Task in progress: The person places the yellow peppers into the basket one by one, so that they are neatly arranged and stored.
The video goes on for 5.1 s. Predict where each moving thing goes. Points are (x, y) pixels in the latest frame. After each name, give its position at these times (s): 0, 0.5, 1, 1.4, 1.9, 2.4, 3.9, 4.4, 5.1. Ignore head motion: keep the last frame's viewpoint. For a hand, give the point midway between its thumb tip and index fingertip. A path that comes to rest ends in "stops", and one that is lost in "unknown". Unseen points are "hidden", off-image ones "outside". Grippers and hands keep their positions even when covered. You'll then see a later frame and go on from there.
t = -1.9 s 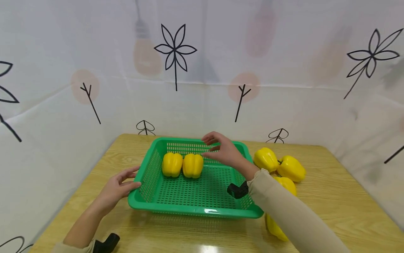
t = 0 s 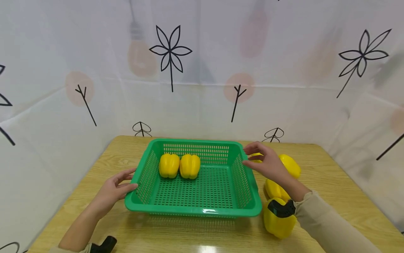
yellow bell pepper: (280, 219) (280, 219) (280, 219) (280, 219) (280, 219) (280, 219) (279, 214) (280, 204) (278, 194)
right hand: (250, 157) (260, 164) (267, 173) (273, 182) (278, 195) (283, 207) (282, 217) (282, 209) (281, 198)

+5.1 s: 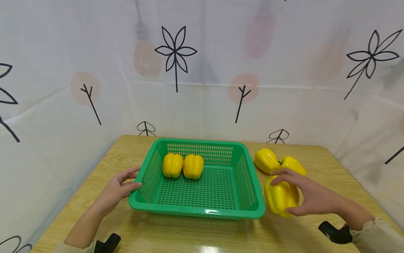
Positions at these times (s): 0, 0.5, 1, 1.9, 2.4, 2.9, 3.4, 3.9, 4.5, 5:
yellow bell pepper: (282, 196) (279, 188) (273, 181) (256, 172) (243, 166) (230, 162) (221, 160) (216, 164) (216, 168) (214, 168)
right hand: (284, 200) (280, 192) (276, 183) (259, 174) (244, 169) (232, 162) (223, 159) (217, 165) (218, 164) (218, 160)

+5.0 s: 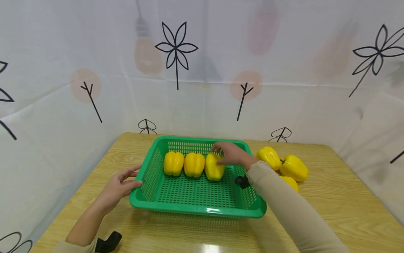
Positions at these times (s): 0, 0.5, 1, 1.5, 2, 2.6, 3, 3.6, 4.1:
right hand: (219, 159) (223, 150) (230, 149) (242, 151) (255, 154) (266, 160) (272, 166) (279, 176) (285, 185)

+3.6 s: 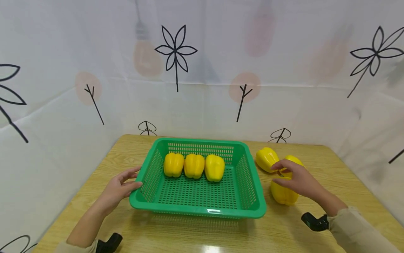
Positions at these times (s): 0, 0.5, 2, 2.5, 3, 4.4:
yellow bell pepper: (284, 191) (284, 191) (282, 190) (283, 190) (283, 186) (274, 170)
right hand: (278, 177) (284, 185) (288, 193) (289, 193) (289, 189) (282, 171)

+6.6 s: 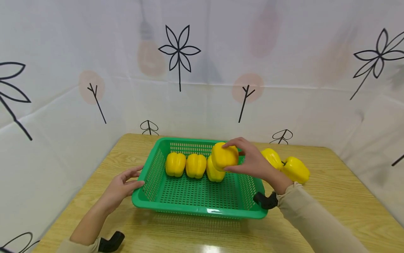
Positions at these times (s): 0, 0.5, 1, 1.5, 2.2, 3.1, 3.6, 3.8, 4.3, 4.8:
yellow bell pepper: (225, 156) (213, 158) (202, 162) (190, 169) (180, 184) (170, 185) stops
right hand: (229, 159) (216, 160) (205, 164) (193, 171) (182, 186) (178, 185) (185, 174) (190, 170) (209, 165) (229, 165)

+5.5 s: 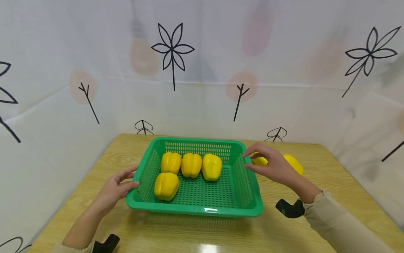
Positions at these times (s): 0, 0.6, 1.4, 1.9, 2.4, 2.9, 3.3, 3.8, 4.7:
yellow bell pepper: (294, 164) (294, 164) (294, 164) (291, 167) (289, 178) (291, 181) (287, 182) (287, 175) (271, 164)
right hand: (252, 164) (272, 166) (296, 168) (297, 166) (297, 167) (296, 178) (294, 178) (296, 171) (281, 161)

